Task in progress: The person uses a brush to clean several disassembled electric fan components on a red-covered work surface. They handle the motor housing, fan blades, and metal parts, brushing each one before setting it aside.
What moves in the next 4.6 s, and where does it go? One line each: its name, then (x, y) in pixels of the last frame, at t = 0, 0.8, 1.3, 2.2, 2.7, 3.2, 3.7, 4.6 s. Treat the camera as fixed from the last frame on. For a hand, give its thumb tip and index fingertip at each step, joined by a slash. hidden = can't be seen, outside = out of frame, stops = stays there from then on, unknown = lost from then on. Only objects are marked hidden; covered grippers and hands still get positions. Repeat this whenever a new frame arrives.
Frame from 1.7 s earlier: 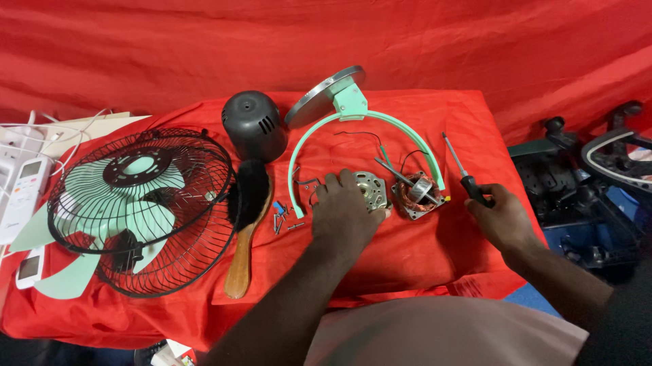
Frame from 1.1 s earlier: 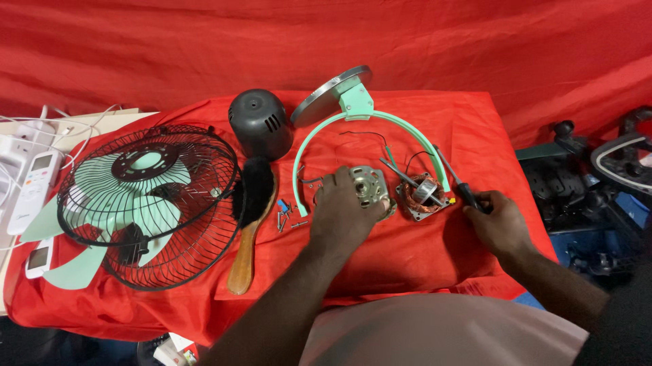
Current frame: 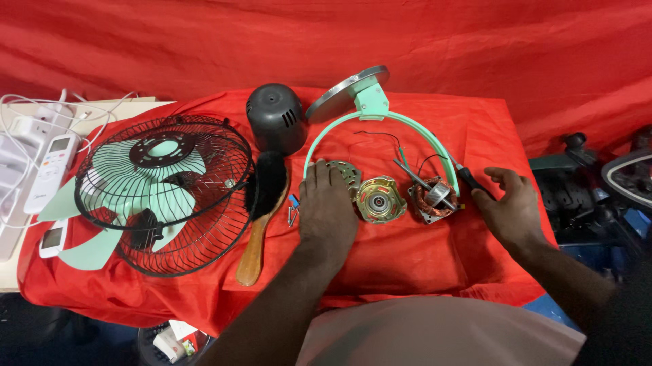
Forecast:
wooden brush with black bristles: (262, 208) (266, 205) (263, 192) (447, 146) (486, 153) (457, 138) (411, 171) (426, 167)
perforated metal motor cover: (341, 179) (334, 181) (334, 181) (334, 181) (348, 174) (367, 130) (361, 117) (371, 126)
left hand: (340, 199)/(330, 167) (281, 246)/(272, 221) (273, 226)/(249, 211) (416, 197)/(396, 175) (364, 186)/(330, 162) (336, 120)/(371, 110) (346, 106)/(358, 88) (362, 118)/(372, 99)
right hand: (475, 191)/(490, 168) (376, 209)/(375, 191) (394, 199)/(389, 186) (433, 174)/(412, 181) (487, 181)/(473, 194) (485, 183)/(469, 188) (443, 202)/(429, 169) (456, 209)/(446, 161)

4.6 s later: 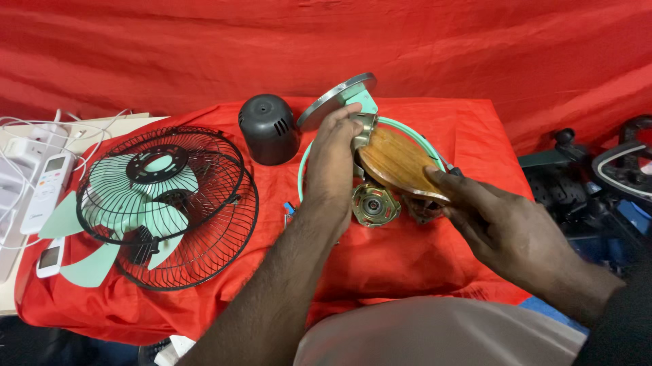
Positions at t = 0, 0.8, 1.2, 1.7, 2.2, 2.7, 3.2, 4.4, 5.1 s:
wooden brush with black bristles: (416, 175) (408, 196) (409, 204) (424, 213) (424, 209) (422, 203) (414, 198) stops
perforated metal motor cover: (362, 137) (362, 145) (363, 157) (363, 144) (363, 138) (356, 154) (359, 159) (347, 164) (357, 159)
left hand: (353, 131)/(363, 111) (356, 140)/(360, 121) (354, 146)/(361, 132) (360, 129)/(360, 120) (355, 117)/(364, 127) (351, 124)/(359, 119) (352, 124)/(362, 120) (335, 118)/(352, 127) (353, 135)/(360, 119)
right hand: (448, 215)/(436, 169) (444, 227)/(426, 201) (445, 235)/(426, 212) (453, 219)/(430, 217) (457, 208)/(437, 213) (461, 219)/(441, 214) (442, 226)/(424, 199) (437, 217)/(434, 212) (444, 222)/(424, 200)

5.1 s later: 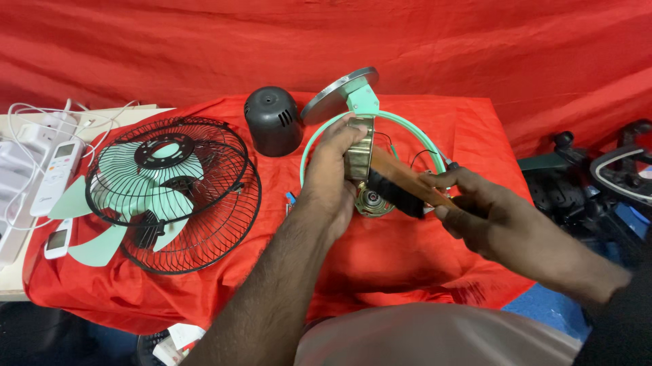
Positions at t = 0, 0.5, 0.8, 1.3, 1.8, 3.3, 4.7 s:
wooden brush with black bristles: (413, 188) (415, 187) (430, 188) (413, 191) (411, 187) (426, 184) (425, 184)
perforated metal motor cover: (360, 148) (357, 151) (355, 150) (357, 156) (347, 146) stops
left hand: (356, 124)/(363, 110) (351, 109)/(367, 121) (357, 109)/(377, 121) (360, 125)/(365, 130) (332, 111)/(349, 120) (350, 121)/(365, 114) (344, 112)/(359, 116)
right hand: (444, 213)/(425, 192) (444, 211)/(438, 206) (469, 183)/(445, 193) (443, 215)/(425, 191) (441, 217)/(427, 194) (467, 190)/(442, 190) (454, 195)/(429, 198)

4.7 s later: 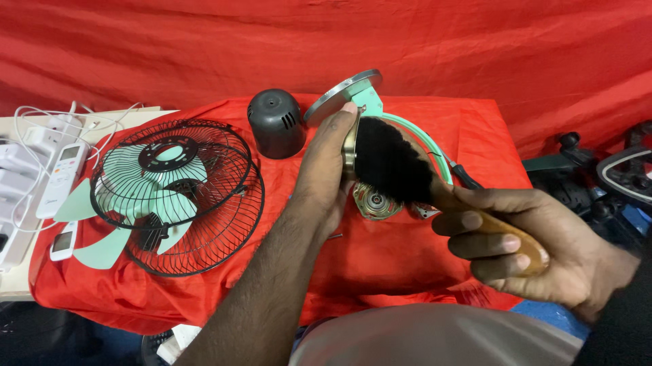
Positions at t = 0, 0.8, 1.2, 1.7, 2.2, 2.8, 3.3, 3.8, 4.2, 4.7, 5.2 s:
wooden brush with black bristles: (428, 186) (405, 185) (427, 184) (428, 185) (411, 187) (416, 182) (418, 196) (403, 197) (442, 160) (440, 133) (454, 115)
perforated metal motor cover: (351, 147) (354, 141) (352, 151) (355, 150) (351, 147) (351, 159) (349, 164) (346, 166) (349, 155) (369, 143) (398, 145)
left hand: (346, 113)/(360, 117) (342, 106)/(361, 116) (347, 114)/(366, 118) (355, 124)/(370, 117) (342, 111)/(362, 126) (346, 124)/(364, 130) (340, 134)/(358, 144) (334, 138)/(355, 148) (337, 124)/(356, 124) (346, 107)/(370, 113) (364, 108)/(406, 120)
right hand: (457, 198)/(431, 200) (450, 215)/(427, 194) (474, 189)/(447, 197) (468, 198)/(441, 196) (448, 222)/(440, 194) (446, 213)/(435, 179) (446, 211)/(419, 196) (447, 226)/(433, 214) (476, 186)/(462, 178) (470, 168)/(451, 184) (487, 164)/(473, 118)

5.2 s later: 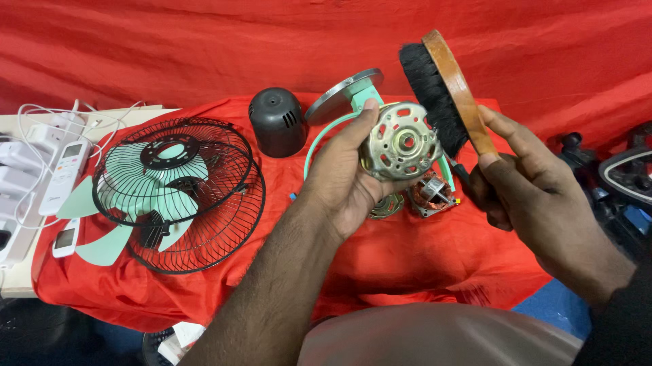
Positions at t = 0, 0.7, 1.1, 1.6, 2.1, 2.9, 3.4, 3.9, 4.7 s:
wooden brush with black bristles: (456, 112) (424, 155) (438, 130) (439, 166) (443, 135) (433, 160) (444, 129) (454, 92) (451, 133)
perforated metal motor cover: (400, 141) (352, 130) (389, 154) (356, 138) (373, 129) (348, 115) (373, 124) (396, 126) (373, 117)
left hand: (367, 104)/(408, 116) (324, 116)/(347, 101) (368, 119)/(385, 121) (332, 107)/(348, 106) (361, 111)/(358, 103) (336, 100)/(342, 90) (369, 116)/(370, 97) (390, 108)/(399, 98) (368, 105)/(361, 97)
right hand: (490, 161)/(475, 115) (456, 202)/(444, 153) (473, 173)/(457, 140) (478, 211)/(457, 176) (477, 181)/(460, 148) (471, 206)/(449, 171) (484, 179)/(471, 154) (482, 145)/(472, 115) (484, 185)/(471, 156)

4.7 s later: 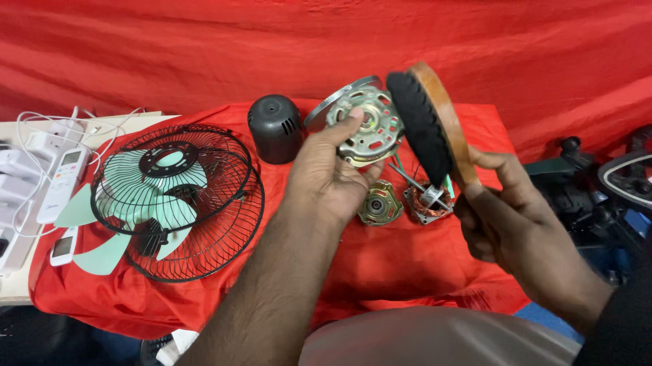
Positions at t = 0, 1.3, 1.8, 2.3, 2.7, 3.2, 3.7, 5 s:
wooden brush with black bristles: (442, 140) (450, 120) (449, 97) (442, 107) (424, 162) (442, 143) (456, 121) (457, 128)
perforated metal motor cover: (365, 125) (385, 122) (392, 122) (389, 125) (340, 102) (368, 114) (397, 135) (394, 140)
left hand: (359, 114)/(353, 105) (391, 115)/(381, 103) (397, 118)/(390, 104) (397, 122)/(387, 114) (343, 88)/(336, 84) (371, 104)/(361, 93) (401, 122)/(404, 111) (400, 114)/(400, 113)
right hand: (475, 192)/(462, 162) (479, 168)/(468, 140) (473, 140)/(462, 121) (471, 146)/(459, 128) (457, 210)/(443, 184) (473, 190)/(460, 162) (489, 167)/(471, 133) (488, 174)/(470, 143)

